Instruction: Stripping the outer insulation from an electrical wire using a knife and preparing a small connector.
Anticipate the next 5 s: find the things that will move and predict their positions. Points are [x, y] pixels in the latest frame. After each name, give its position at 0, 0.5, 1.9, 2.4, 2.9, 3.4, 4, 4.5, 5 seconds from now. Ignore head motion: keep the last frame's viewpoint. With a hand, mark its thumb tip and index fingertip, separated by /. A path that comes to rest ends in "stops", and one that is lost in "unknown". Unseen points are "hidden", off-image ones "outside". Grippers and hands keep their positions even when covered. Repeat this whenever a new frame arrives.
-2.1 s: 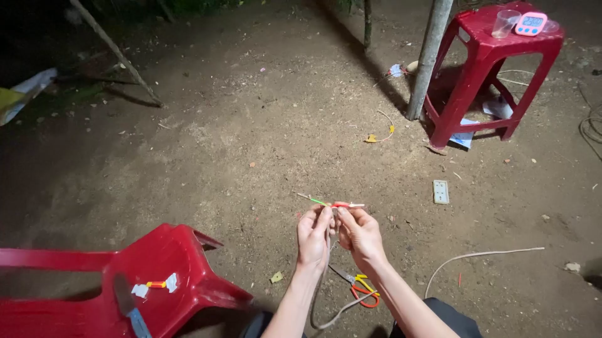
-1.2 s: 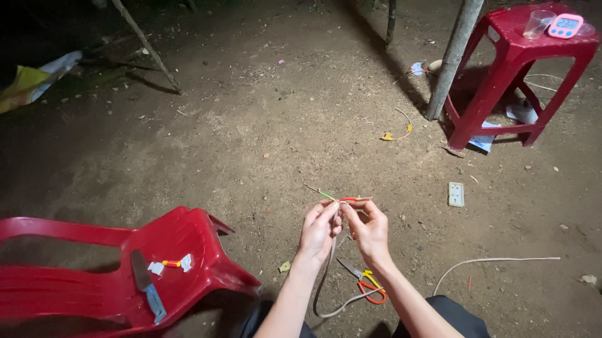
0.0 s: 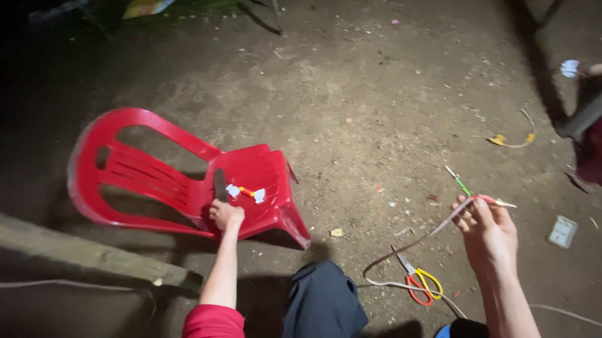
grey electrical cable with red and green wire ends: [469, 201] [453, 194] [455, 196] [418, 179] [418, 182] [424, 186] [430, 191] [434, 191] [438, 193]
knife with blue handle: [221, 195] [214, 197] [493, 206] [504, 242] [487, 254] [477, 231] stops
left hand: [236, 211]/[217, 203] [224, 207]/[207, 204] [445, 200]/[449, 193] [416, 185]/[417, 180] [412, 187]/[416, 188] [419, 195]/[424, 189] [418, 204]/[420, 199] [424, 199]/[433, 192] [431, 205]/[435, 199]
right hand: [482, 203]/[481, 198] [463, 198]/[461, 193] [459, 201]/[463, 192] [468, 215]/[456, 195] [444, 225]/[437, 193] [433, 228]/[438, 190] [435, 225]/[439, 191] [435, 220]/[441, 194] [441, 220]/[440, 195]

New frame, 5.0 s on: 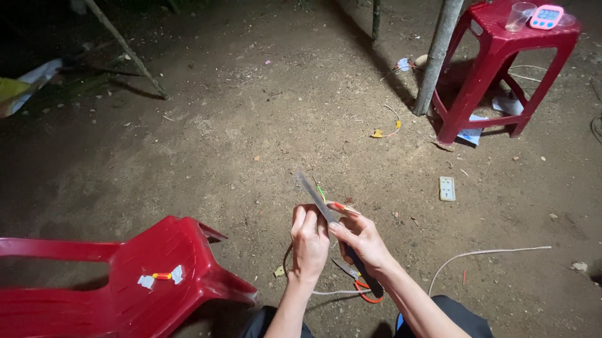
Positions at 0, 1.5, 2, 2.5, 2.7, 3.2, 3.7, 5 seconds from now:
left hand: [325, 216]/[325, 210] [314, 225]/[318, 217] [317, 223]/[322, 224] [317, 221]/[323, 228] [317, 221]/[324, 230] [318, 223]/[325, 232] [318, 224]/[323, 231] [325, 218]/[330, 215]
right hand: [333, 227]/[328, 205] [327, 229]/[328, 208] [327, 232]/[328, 214] [327, 233]/[329, 217] [326, 232]/[329, 216] [326, 230]/[329, 214] [326, 232]/[329, 219] [332, 220]/[333, 204]

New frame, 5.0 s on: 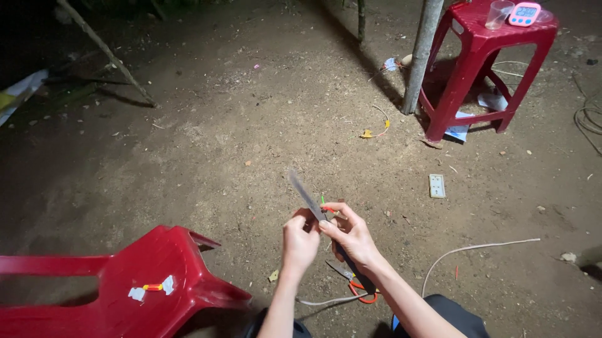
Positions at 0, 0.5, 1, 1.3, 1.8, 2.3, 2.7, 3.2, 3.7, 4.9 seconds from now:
grey electrical cable with red and green wire ends: [322, 209] [319, 209] [317, 209] [319, 208] [316, 206] [312, 206] [313, 207] [315, 205] [317, 208] [309, 207]
knife with blue handle: [330, 231] [327, 231] [328, 230] [328, 232] [327, 231] [323, 228] [320, 225] [322, 220] [324, 223] [323, 233]
left hand: [316, 223]/[321, 219] [315, 218]/[320, 219] [315, 218]/[320, 214] [320, 220]/[321, 213] [317, 224]/[316, 230] [315, 224]/[317, 218] [312, 217]/[317, 215] [313, 219]/[321, 214] [314, 220]/[322, 214] [309, 218]/[310, 209]

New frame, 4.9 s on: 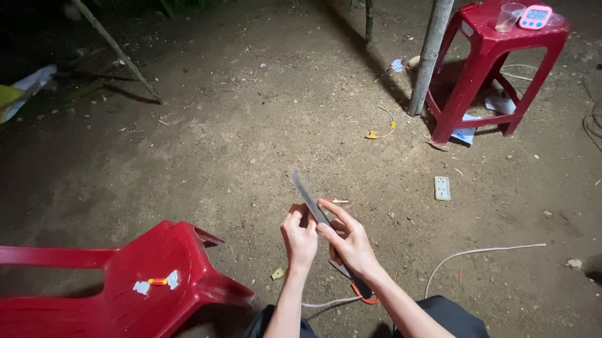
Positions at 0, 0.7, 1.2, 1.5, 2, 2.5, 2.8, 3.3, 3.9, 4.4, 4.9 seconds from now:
knife with blue handle: [328, 230] [327, 220] [327, 221] [328, 222] [330, 220] [333, 218] [334, 221] [335, 223] [330, 224] [331, 225] [378, 196]
left hand: [314, 215]/[315, 206] [307, 200]/[319, 217] [307, 207]/[320, 218] [307, 208]/[321, 212] [311, 213]/[312, 221] [312, 207]/[319, 216] [313, 208]/[320, 216] [318, 211]/[323, 221] [314, 212]/[320, 212] [313, 215]/[321, 220] [311, 217]/[318, 213]
right hand: [320, 230]/[319, 201] [317, 228]/[316, 200] [319, 226]/[314, 203] [322, 228]/[319, 203] [320, 227]/[318, 200] [323, 222]/[321, 197] [321, 222]/[320, 197] [322, 226]/[321, 203] [323, 221]/[321, 199] [321, 221]/[322, 204] [370, 188]/[380, 167]

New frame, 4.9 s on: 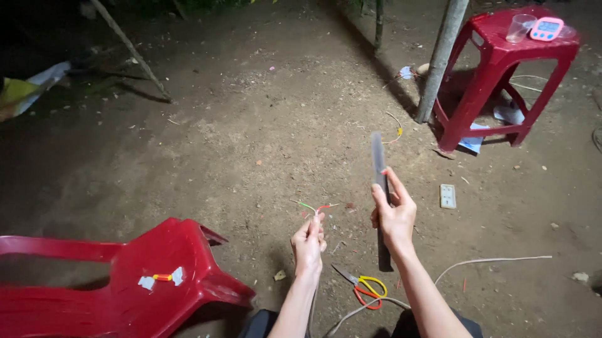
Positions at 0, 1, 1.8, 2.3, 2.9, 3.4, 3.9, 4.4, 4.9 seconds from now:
grey electrical cable with red and green wire ends: [316, 213] [324, 209] [325, 211] [328, 213] [328, 211] [327, 212] [329, 213] stops
knife with blue handle: [382, 199] [337, 237] [351, 244] [346, 237] [347, 235] [345, 233] [345, 232] [345, 233] [351, 234]
left hand: [315, 219]/[322, 215] [309, 225]/[323, 218] [324, 221]/[324, 215] [320, 227]/[322, 230] [325, 223]/[324, 225] [321, 227]/[321, 230] [321, 227]/[324, 223] [323, 227]/[327, 227] [334, 230]/[335, 244]
right hand: [375, 191]/[385, 170] [327, 235]/[325, 199] [336, 226]/[325, 205] [337, 231]/[329, 210] [337, 230]/[329, 210] [334, 231]/[329, 215] [333, 230]/[330, 214] [334, 232]/[329, 215] [343, 236]/[335, 216]

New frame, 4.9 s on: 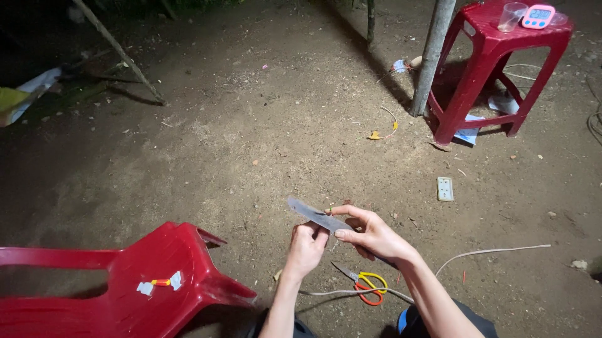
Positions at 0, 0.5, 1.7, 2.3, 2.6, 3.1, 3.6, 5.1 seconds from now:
knife with blue handle: [347, 232] [346, 229] [345, 232] [340, 228] [341, 229] [341, 230] [341, 230] [357, 213]
left hand: [330, 228]/[332, 242] [328, 226]/[325, 231] [326, 217]/[329, 224] [328, 212]/[335, 210] [329, 211]/[332, 208] [328, 218]/[328, 205] [330, 219]/[328, 209] [335, 219]/[335, 212]
right hand: [339, 234]/[330, 214] [336, 228]/[332, 211] [335, 229]/[328, 206] [331, 224]/[331, 204] [333, 223]/[331, 205] [335, 224]/[327, 204] [336, 223]/[329, 207] [345, 211]/[341, 213]

